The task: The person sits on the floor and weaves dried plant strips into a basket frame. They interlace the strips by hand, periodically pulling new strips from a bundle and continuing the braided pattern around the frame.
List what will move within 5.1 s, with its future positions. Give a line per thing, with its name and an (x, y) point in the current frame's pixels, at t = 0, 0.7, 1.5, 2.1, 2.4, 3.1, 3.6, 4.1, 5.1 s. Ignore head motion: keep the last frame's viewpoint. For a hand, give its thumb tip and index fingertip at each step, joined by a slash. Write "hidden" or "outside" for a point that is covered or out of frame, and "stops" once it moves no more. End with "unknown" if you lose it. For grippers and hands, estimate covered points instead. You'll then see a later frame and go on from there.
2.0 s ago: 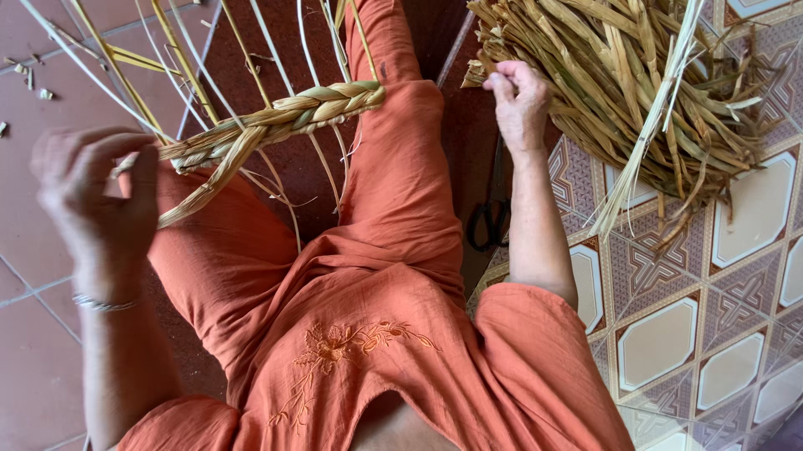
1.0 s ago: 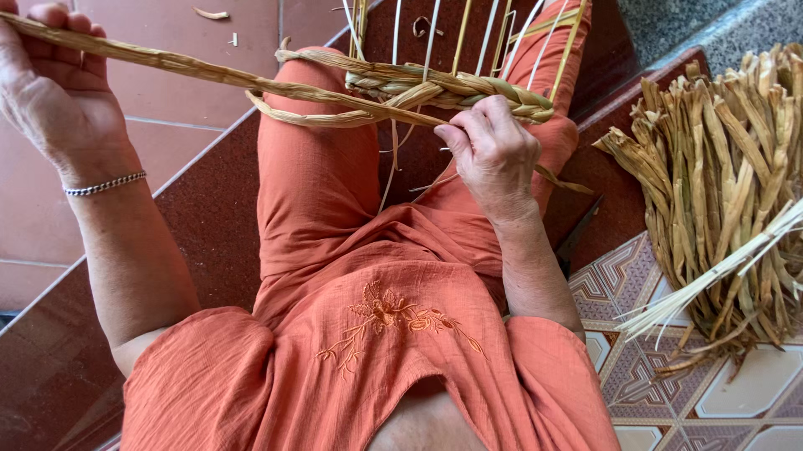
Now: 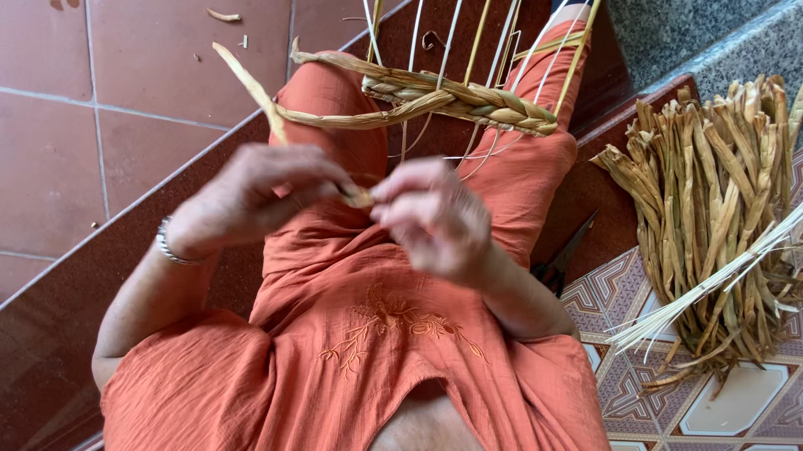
long dried tan plant strip: (339, 188) (399, 90) (381, 87) (395, 44) (424, 38) (398, 76) (386, 102) (385, 97) (369, 53)
left hand: (329, 198)/(346, 183) (402, 78)/(395, 71) (383, 146)/(374, 120) (384, 73)/(382, 67) (414, 21)/(403, 13) (368, 64)/(370, 38) (364, 103)/(351, 103) (368, 113)/(364, 89) (307, 36)/(304, 7)
right hand: (382, 212)/(394, 216) (443, 93)/(452, 90) (434, 74)/(440, 54) (429, 84)/(425, 74) (430, 82)/(426, 72) (404, 90)/(405, 88) (416, 76)/(427, 85) (410, 74)/(403, 63) (394, 86)/(394, 80)

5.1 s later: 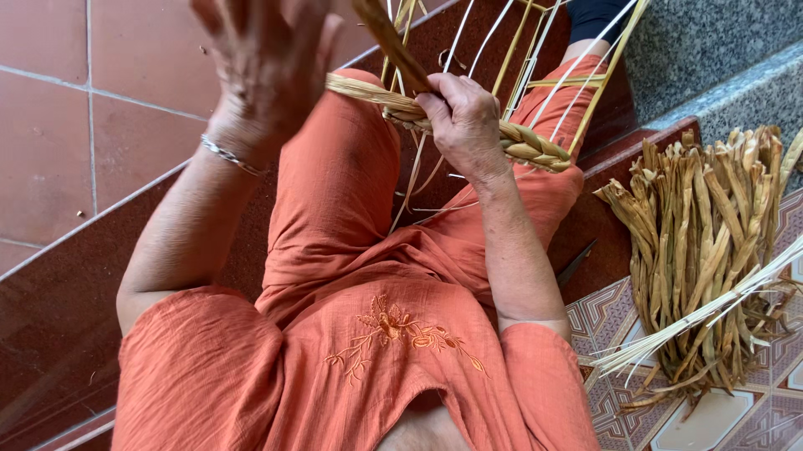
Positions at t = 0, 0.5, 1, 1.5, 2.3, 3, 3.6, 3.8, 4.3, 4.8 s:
wire basket frame with braided rim: (496, 78) (495, 72) (507, 79) (504, 76) (501, 82) (507, 83) (491, 75) (479, 75) (475, 82) (483, 79)
long dried tan plant strip: (395, 56) (405, 46) (402, 87) (389, 88) (370, 91) (410, 42) (349, 48) (297, 38) (253, 29) (310, 33)
left hand: (337, 35)/(339, 6) (370, 12)/(373, 22) (406, 30)/(411, 31) (402, 89)/(400, 24) (362, 128)/(348, 102) (391, 52)/(405, 29) (346, 28)/(347, 41) (283, 29)/(284, 41) (214, 4)/(244, 13) (327, 36)/(332, 48)
right hand: (417, 93)/(418, 86) (429, 84)/(429, 84) (417, 95)/(418, 89) (423, 81)/(430, 85) (418, 73)/(412, 65) (411, 74)/(416, 60) (512, 80)/(506, 79) (605, 113)/(619, 101) (549, 132)/(578, 118) (473, 154)/(505, 135)

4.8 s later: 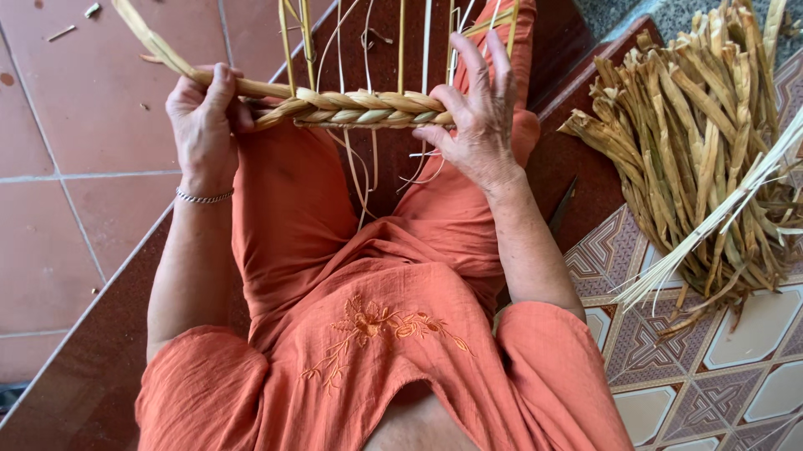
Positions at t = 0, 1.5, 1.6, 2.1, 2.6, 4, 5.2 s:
wire basket frame with braided rim: (395, 60) (332, 30) (338, 26) (374, 8) outside stops
long dried tan plant strip: (194, 73) (163, 100) (168, 89) (208, 103) (302, 74) stops
thin pale rattan stick: hidden hidden outside (641, 7) (525, 51) (435, 58) (628, 117)
thin pale rattan stick: hidden hidden hidden hidden hidden (692, 195) (623, 141)
left hand: (223, 70)/(233, 79) (195, 131)/(199, 124) (203, 122)/(205, 116) (225, 111)/(235, 105) (362, 121)/(375, 109) outside (617, 162)/(627, 157)
right hand: (411, 136)/(433, 107) outside outside (547, 106)/(542, 96) (452, 218)/(448, 205) (657, 224)/(669, 227) (540, 226)/(536, 225)

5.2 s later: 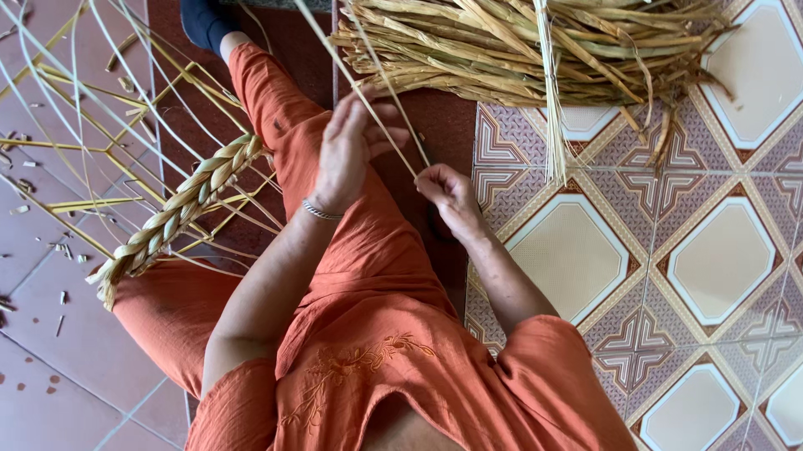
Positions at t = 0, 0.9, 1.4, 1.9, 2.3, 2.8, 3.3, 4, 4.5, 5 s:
wire basket frame with braided rim: (119, 144) (119, 144) (119, 144) (119, 144) (118, 157) (124, 158) (132, 163) (162, 141) (133, 157) (91, 192)
long dried tan plant strip: (110, 273) (110, 273) (110, 273) (110, 273) (65, 259) (124, 251) (134, 245) (157, 243) (127, 250) (81, 251)
thin pale rattan stick: (345, 69) (234, 142) (157, 132) (92, 210) (94, 266) (138, 298) (174, 274) (202, 268) (197, 265) (242, 223)
thin pale rattan stick: (383, 75) (381, 63) (320, 8) outside outside stops
left hand: (361, 105)/(376, 89) (271, 170)/(272, 152) (228, 184)/(228, 165) (153, 231)/(151, 205) (101, 265)/(102, 250) (155, 302)/(156, 287) (201, 271)/(189, 263) (223, 257)/(217, 252) (236, 250)/(230, 246) (231, 226)/(236, 210)
right hand: (419, 183)/(418, 184) (376, 102)/(373, 99) (325, 32)/(325, 39) outside (193, 57)/(193, 59) (156, 246)/(123, 253) (120, 195)/(116, 193) (180, 218)/(176, 219) (142, 241)/(140, 233) (98, 249)/(95, 247)

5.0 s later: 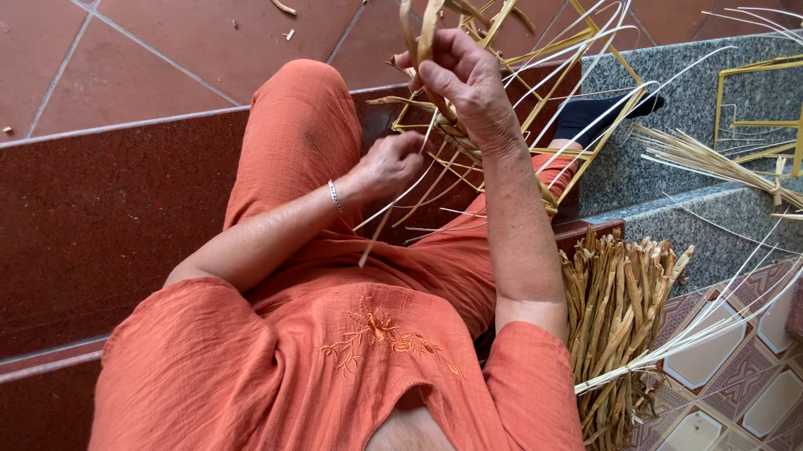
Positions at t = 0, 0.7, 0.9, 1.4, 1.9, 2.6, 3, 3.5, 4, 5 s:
wire basket frame with braided rim: (521, 106) (520, 103) (522, 95) (524, 98) (528, 95) (536, 104) (537, 104) (534, 104) (515, 105) (530, 127)
long dried tan plant strip: (427, 44) (396, 86) (402, 84) (417, 47) (479, 49) (484, 55) (454, 100) (457, 81) (485, 76) (454, 142)
thin pale rattan stick: (414, 163) (403, 174) (399, 174) (388, 167) (378, 161) (379, 158) (393, 160) (393, 163) hidden hidden
left hand: (413, 155)/(424, 152) (418, 141)/(426, 123) (420, 145)/(427, 128) (430, 135)/(419, 130) (434, 83)/(431, 82) (434, 88)/(433, 84) (432, 101)/(438, 99) (443, 95)/(449, 80) (420, 95)/(419, 100) (412, 124)/(421, 110)
right hand: (427, 62)/(419, 43) (411, 68)/(420, 66) (416, 115)/(438, 95) (426, 85)/(426, 77) (447, 73)/(452, 70) (458, 70)/(459, 70) (474, 97)/(468, 95) (457, 87)/(480, 69) (466, 109)/(493, 88) (419, 179)/(429, 190)

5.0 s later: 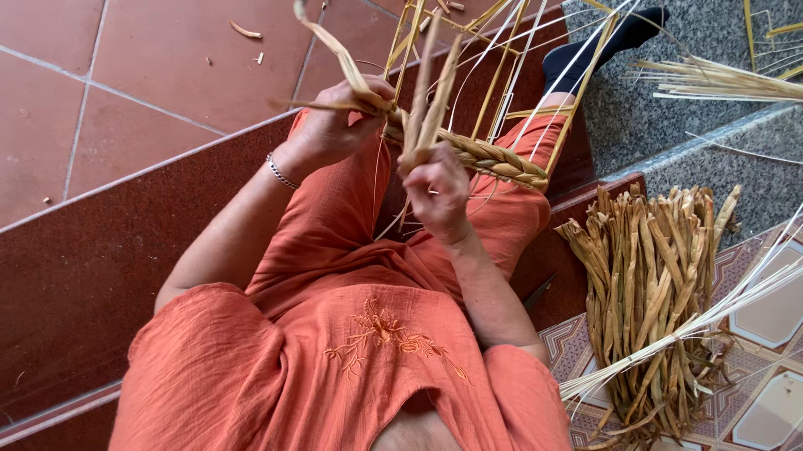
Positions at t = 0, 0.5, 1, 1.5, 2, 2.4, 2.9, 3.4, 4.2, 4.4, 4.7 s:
long dried tan plant strip: (427, 125) (426, 158) (450, 196) (402, 233) (411, 217) (411, 217) (411, 217) (402, 211) (469, 116) (503, 94) (483, 116)
thin pale rattan stick: hidden (380, 163) (378, 159) (372, 93) (362, 7) (252, 245) (381, 138) (374, 147) (387, 134) (404, 77) (428, 53)
left hand: (383, 116)/(387, 100) (411, 78)/(404, 75) (401, 77)/(397, 55) (410, 91)/(408, 87) (415, 113)/(406, 98) (405, 124)/(394, 117) (407, 97)/(406, 86) (422, 96)/(407, 98) (423, 127)/(447, 99) (430, 133)/(411, 113) (433, 84)/(434, 86)
right hand: (401, 169)/(410, 178) (426, 205)/(440, 181) (460, 221)/(459, 222) (401, 235)/(393, 227) (441, 109)/(448, 93) (413, 84)/(436, 49) (456, 128)/(468, 124) (410, 189)/(417, 174) (490, 116)/(489, 110) (491, 68)/(488, 76) (490, 124)/(491, 125)

